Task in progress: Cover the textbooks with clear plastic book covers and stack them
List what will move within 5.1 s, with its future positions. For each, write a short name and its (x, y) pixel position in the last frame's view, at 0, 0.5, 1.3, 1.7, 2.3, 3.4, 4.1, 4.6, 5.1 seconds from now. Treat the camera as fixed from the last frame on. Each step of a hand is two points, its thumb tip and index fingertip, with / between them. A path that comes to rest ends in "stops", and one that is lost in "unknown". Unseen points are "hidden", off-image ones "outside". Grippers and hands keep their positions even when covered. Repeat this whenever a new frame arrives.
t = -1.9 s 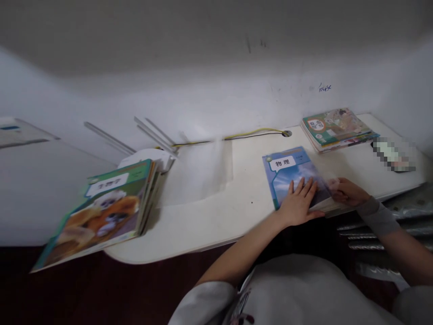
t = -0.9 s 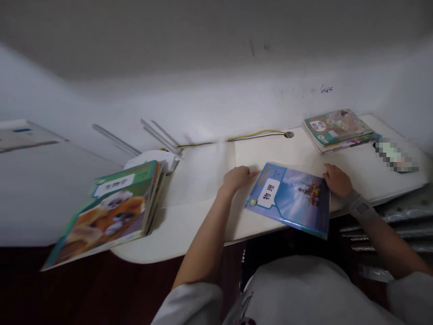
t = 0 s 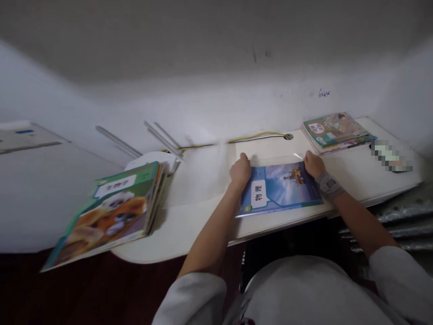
left hand: (248, 162)/(246, 158) (279, 186)/(274, 172) (247, 167)/(244, 171) (247, 168)/(245, 168) (283, 183)/(272, 172) (254, 178)/(249, 178) (252, 175)/(241, 160) (250, 174)/(248, 175) (251, 170)/(248, 178)
right hand: (307, 159)/(306, 159) (301, 163)/(299, 159) (303, 157)/(306, 161) (302, 158)/(302, 158) (303, 158)/(303, 157) (295, 170)/(294, 164) (294, 168)/(292, 162) (305, 162)/(305, 162) (301, 155)/(308, 161)

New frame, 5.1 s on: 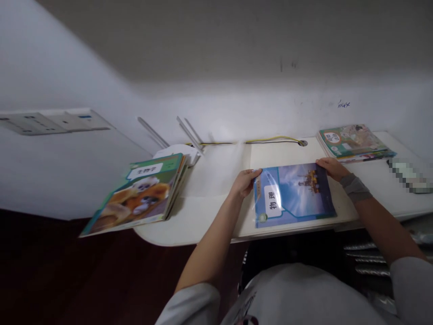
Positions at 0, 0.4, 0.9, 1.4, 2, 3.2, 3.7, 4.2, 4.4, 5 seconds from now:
blue physics textbook in clear cover: (294, 193) (294, 195) (293, 195) (294, 198) (296, 196) (301, 190) (337, 195) (355, 157) (357, 133) (351, 137)
left hand: (265, 171)/(261, 178) (270, 170)/(267, 172) (280, 170)/(273, 177) (276, 171)/(269, 171) (264, 168)/(263, 174) (281, 210)/(282, 205) (316, 175)/(311, 147) (332, 144)/(326, 126) (333, 131)/(322, 120) (324, 138)/(317, 126)
right hand: (315, 162)/(321, 169) (315, 165)/(323, 172) (312, 166)/(313, 170) (298, 180)/(295, 171) (297, 184)/(295, 173) (330, 173)/(326, 185) (354, 168)/(349, 179) (366, 184)/(355, 180) (373, 178)/(364, 180) (357, 181)/(352, 190)

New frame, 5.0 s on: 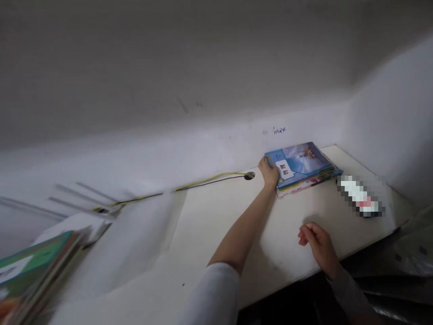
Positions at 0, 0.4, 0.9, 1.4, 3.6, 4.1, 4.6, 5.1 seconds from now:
green biology textbook with monkeys: (27, 266) (27, 266) (27, 266) (27, 266) outside (160, 295) (191, 279) (176, 287)
clear plastic book cover: (125, 248) (125, 248) (144, 243) (134, 258) (205, 269) (229, 256) (236, 255) (231, 256)
left hand: (273, 168)/(264, 156) (197, 195)/(196, 183) (106, 286)/(90, 286) (149, 270)/(151, 248) outside (134, 306)/(157, 269) (162, 314)/(162, 284) outside/(137, 294)
right hand: (302, 227)/(301, 237) (302, 235)/(302, 236) (290, 242)/(293, 238) (260, 248)/(263, 238) (220, 304)/(221, 273) (236, 288)/(229, 275) (224, 309)/(220, 281) outside/(208, 285)

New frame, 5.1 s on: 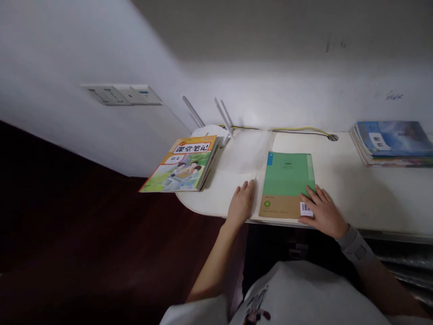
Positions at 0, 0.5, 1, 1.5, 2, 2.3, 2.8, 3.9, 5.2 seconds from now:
left hand: (249, 195)/(253, 182) (282, 208)/(287, 193) (284, 206)/(268, 187) (276, 200)/(263, 185) (265, 196)/(267, 189) (275, 197)/(276, 194) (344, 214)/(339, 196) (340, 205)/(348, 185) (336, 192)/(332, 169)
right hand: (302, 218)/(301, 196) (304, 221)/(307, 193) (305, 219)/(306, 195) (305, 218)/(306, 195) (305, 219)/(306, 195) (304, 219)/(305, 195) (344, 202)/(347, 191) (352, 200)/(350, 188) (349, 201)/(347, 190)

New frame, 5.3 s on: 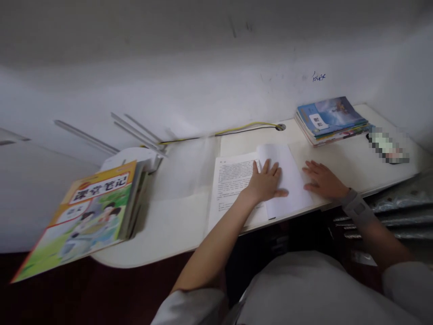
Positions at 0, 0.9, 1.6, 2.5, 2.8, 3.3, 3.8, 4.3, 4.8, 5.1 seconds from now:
green biology textbook with monkeys: (239, 189) hidden (243, 186) (245, 186) (245, 185) (246, 186) (249, 187) (248, 189) (247, 190) (273, 169)
clear plastic book cover: (267, 183) (268, 183) (268, 183) (270, 181) (270, 182) (271, 182) (275, 182) (272, 182) (257, 184) (261, 166)
right hand: (305, 186)/(303, 171) (304, 188)/(301, 168) (304, 188)/(301, 168) (304, 188)/(301, 168) (304, 188)/(301, 168) (304, 188)/(301, 168) (304, 188)/(301, 168) (297, 189)/(291, 175) (263, 215)/(254, 197) (291, 154)/(268, 152)

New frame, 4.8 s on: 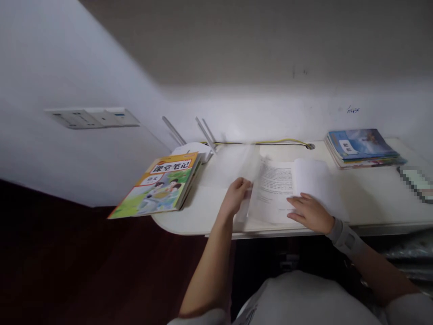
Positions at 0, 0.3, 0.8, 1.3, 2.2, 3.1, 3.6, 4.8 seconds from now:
green biology textbook with monkeys: (277, 191) (307, 176) (311, 194) (314, 192) (314, 194) (317, 190) (318, 188) (313, 191)
clear plastic book cover: (284, 190) (298, 171) (307, 194) (310, 193) (308, 195) (287, 192) stops
left hand: (250, 182)/(248, 188) (291, 159)/(284, 164) (237, 182)/(233, 178) (297, 198)/(288, 186) (300, 200)/(287, 187) (312, 191)/(307, 202) unknown
right hand: (289, 217)/(282, 200) (324, 166)/(302, 162) (327, 194)/(321, 183) (330, 191)/(328, 180) (333, 190)/(332, 184) (312, 188)/(304, 176) (312, 188)/(306, 173) (273, 197)/(269, 187)

